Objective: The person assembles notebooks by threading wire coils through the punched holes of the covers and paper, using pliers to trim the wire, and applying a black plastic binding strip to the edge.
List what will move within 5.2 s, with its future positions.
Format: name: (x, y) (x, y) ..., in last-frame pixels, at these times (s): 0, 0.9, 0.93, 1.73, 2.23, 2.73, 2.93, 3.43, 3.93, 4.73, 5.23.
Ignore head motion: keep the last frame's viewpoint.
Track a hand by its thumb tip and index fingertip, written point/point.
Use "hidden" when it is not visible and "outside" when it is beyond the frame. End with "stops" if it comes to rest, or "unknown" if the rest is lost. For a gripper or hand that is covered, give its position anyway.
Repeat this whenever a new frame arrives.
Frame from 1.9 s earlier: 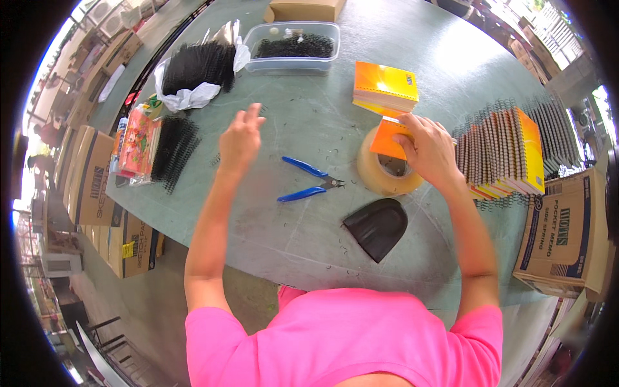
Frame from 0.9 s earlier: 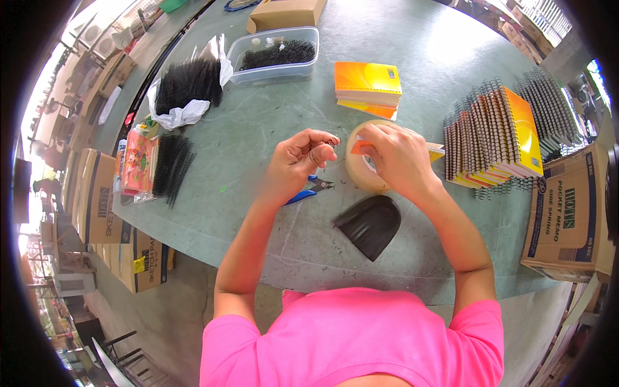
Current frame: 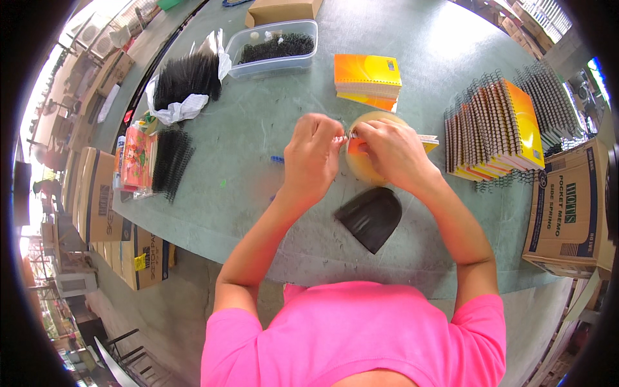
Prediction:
blue-handled cutting pliers: (279, 161) (306, 182) (307, 183) (334, 135) (312, 182) (301, 170) stops
black rounded plastic pad: (370, 218) (370, 218) (370, 218) (370, 218) (370, 218) (370, 218) (370, 218) (362, 150) (364, 179) (395, 179) (395, 200)
orange-yellow notebook: (389, 145) (390, 143) (390, 143) (389, 149) (389, 142) (389, 140) (386, 141) (395, 143) (391, 150) (406, 154) (385, 157)
black wire coil: (339, 139) (314, 137) (315, 140) (323, 114) (322, 120) (306, 137) (319, 135) (319, 128) (353, 140) (347, 134) hidden
left hand: (345, 135)/(337, 121) (286, 196)/(308, 164) (286, 196)/(309, 166) (318, 152)/(303, 140) (311, 195)/(301, 182) (344, 135)/(338, 119) (350, 140)/(343, 123) (352, 151)/(355, 122) (359, 165)/(371, 146) (389, 164)/(400, 148) (391, 186)/(399, 167)
right hand: (364, 147)/(363, 143) (354, 133)/(362, 125) (354, 132)/(362, 125) (352, 135)/(360, 130) (357, 135)/(368, 129) (395, 148)/(394, 139) (394, 148)/(392, 138) (394, 145)/(390, 132) (395, 151)/(390, 138) (396, 160)/(390, 144) (398, 167)/(386, 143)

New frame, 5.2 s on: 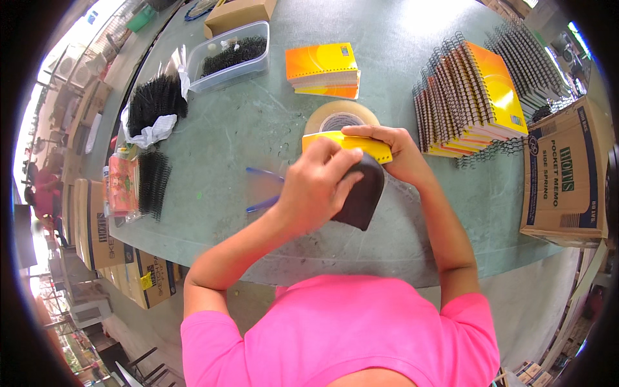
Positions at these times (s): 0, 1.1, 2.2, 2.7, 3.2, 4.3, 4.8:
black rounded plastic pad: (358, 192) (348, 217) stops
orange-yellow notebook: (348, 146) (358, 144) (355, 144) (337, 136) (530, 61) (499, 87) (500, 83)
black wire coil: hidden (337, 126) (336, 130) (332, 125) (547, 60) (479, 82) (488, 85)
left hand: (354, 177)/(357, 156) (358, 138)/(357, 119) (370, 146)/(370, 122) (379, 154)/(386, 143) (336, 101)/(318, 68) (493, 118)/(459, 66) (235, 142)/(241, 134)
right hand: (364, 154)/(346, 132) (373, 148)/(370, 137) (376, 148)/(370, 144) (375, 154)/(376, 147) (558, 126)/(556, 102) (523, 114)/(515, 86) (341, 72)/(328, 56)

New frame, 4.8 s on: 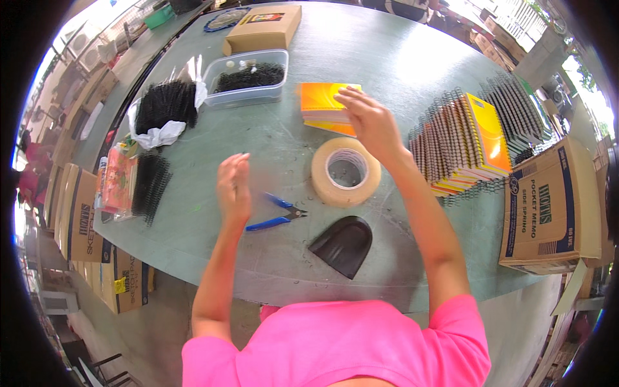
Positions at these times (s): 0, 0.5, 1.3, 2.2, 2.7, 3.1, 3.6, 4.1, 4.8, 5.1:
black rounded plastic pad: (343, 245) (343, 245) (343, 245) (343, 245) (343, 245) (343, 245) (343, 245) (343, 245) (313, 210) (320, 196)
orange-yellow notebook: (329, 97) (329, 122) (337, 150) (331, 166) (326, 168) (337, 169) (337, 169) (342, 172) (338, 169) (343, 172)
black wire coil: hidden hidden hidden (186, 170) (281, 170) (291, 170) (299, 159) (298, 167) (299, 155) (314, 163)
small bunch of black wire coils: hidden hidden (156, 197) (162, 211) stops
left hand: (240, 164)/(245, 157) (228, 190)/(229, 188) (172, 201)/(167, 203) (190, 166)/(182, 161) (289, 174)/(286, 166) (297, 171)/(292, 167) (296, 164)/(293, 154) (291, 169)/(284, 153) (298, 193)/(308, 170) (299, 181)/(310, 158)
right hand: (346, 113)/(337, 97) (353, 117)/(343, 108) (349, 149)/(346, 143) (342, 162)/(331, 151) (326, 161)/(318, 151) (327, 165)/(313, 155) (320, 169)/(318, 161) (308, 168)/(312, 161) (355, 174)/(350, 159) (359, 179)/(352, 164)

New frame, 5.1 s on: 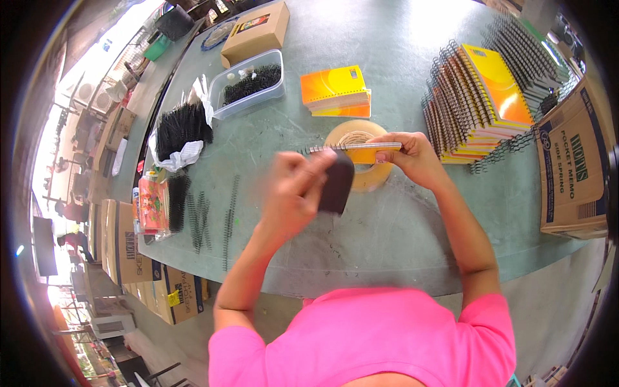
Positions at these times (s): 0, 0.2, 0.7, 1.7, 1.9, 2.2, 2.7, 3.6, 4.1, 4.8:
black rounded plastic pad: (333, 182) (338, 187) (348, 165) (375, 223) (369, 223) stops
orange-yellow notebook: (358, 153) (352, 148) (365, 151) (351, 150) (366, 145) (366, 149) (353, 153) (493, 71) (495, 77) (495, 77)
orange-yellow notebook: (333, 84) (333, 84) (333, 84) (333, 84) (333, 84) (333, 84) (333, 84) (333, 84) (333, 84) (339, 101)
black wire coil: (327, 149) (315, 141) (321, 142) (334, 145) (361, 140) (349, 143) (353, 146) (471, 71) (476, 76) (476, 76)
left hand: (310, 170)/(315, 145) (329, 178)/(343, 159) (333, 163)/(339, 140) (375, 209)/(381, 186) (361, 151)/(360, 130) (381, 152)/(376, 133) (393, 155)/(392, 144) (353, 152)/(344, 139) (279, 199)/(275, 191) (227, 179)/(223, 175)
right hand: (376, 157)/(367, 143) (374, 154)/(366, 140) (370, 154)/(364, 143) (374, 153)/(366, 137) (379, 147)/(371, 132) (376, 154)/(374, 150) (381, 154)/(384, 155) (479, 110)/(488, 85) (368, 103)/(360, 89) (347, 93)/(337, 85)

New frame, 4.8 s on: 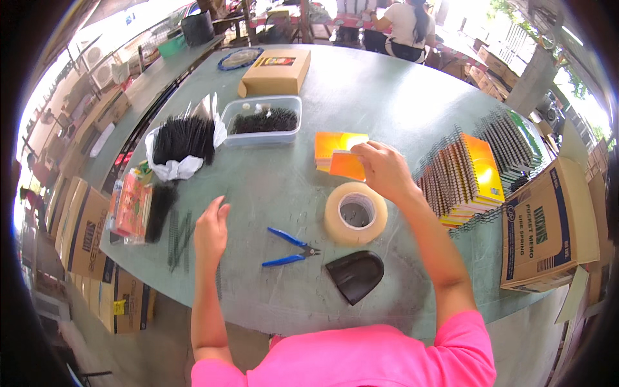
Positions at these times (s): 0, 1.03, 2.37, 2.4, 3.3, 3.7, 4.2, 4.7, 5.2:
black rounded plastic pad: (356, 275) (356, 275) (356, 275) (356, 275) (356, 275) (356, 275) (361, 281) (332, 225) (345, 239)
orange-yellow notebook: (352, 165) (359, 207) (359, 204) (359, 204) (367, 211) (365, 213) (366, 214) (360, 213) (357, 215)
black wire coil: hidden (303, 205) (331, 192) (332, 191) (326, 202) (314, 201) (310, 198) (326, 195) (325, 202)
left hand: (226, 208)/(221, 202) (303, 224)/(306, 215) (338, 198)/(328, 192) (337, 198)/(328, 192) (319, 209)/(315, 201) (318, 209)/(313, 197) (358, 282)/(356, 255) (325, 230)/(324, 204) (328, 229)/(341, 213)
right hand: (360, 160)/(355, 152) (349, 206)/(349, 199) (351, 200)/(343, 191) (351, 200)/(342, 191) (335, 205)/(341, 200) (332, 206)/(339, 200) (339, 208)/(342, 203) (372, 219)/(371, 210) (371, 222)/(364, 209)

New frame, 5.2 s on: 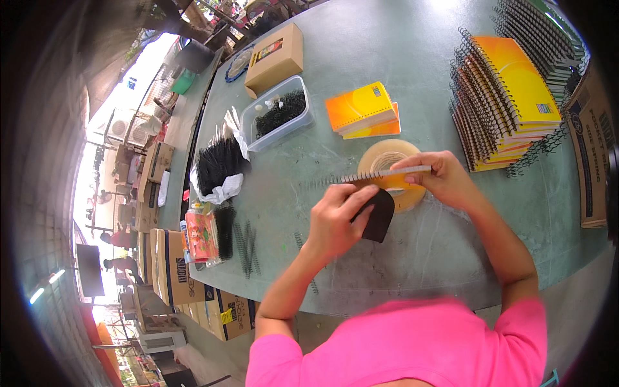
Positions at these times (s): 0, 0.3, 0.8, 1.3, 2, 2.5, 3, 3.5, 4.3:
black rounded plastic pad: (374, 214) (364, 195) (391, 206) (413, 213) (408, 243) stops
black wire coil: (343, 180) (370, 169) (366, 168) (372, 168) (378, 176) (377, 178) (377, 179) (373, 177) (380, 176)
black wire coil: (306, 261) (306, 261) (306, 261) (306, 261) (306, 261) (306, 261) (306, 261) (306, 261) (276, 199)
left hand: (360, 205)/(365, 185) (351, 186)/(349, 166) (386, 197)/(390, 177) (401, 204)/(401, 183) (391, 182)/(386, 168) (425, 186)/(425, 170) (420, 184)/(423, 172) (417, 181)/(416, 174) (288, 207)/(283, 202)
right hand: (408, 181)/(395, 169) (409, 181)/(398, 166) (409, 184)/(396, 170) (412, 185)/(400, 170) (403, 187)/(398, 179) (411, 186)/(415, 183) (413, 187)/(410, 181) (406, 194)/(404, 182) (404, 188)/(400, 170)

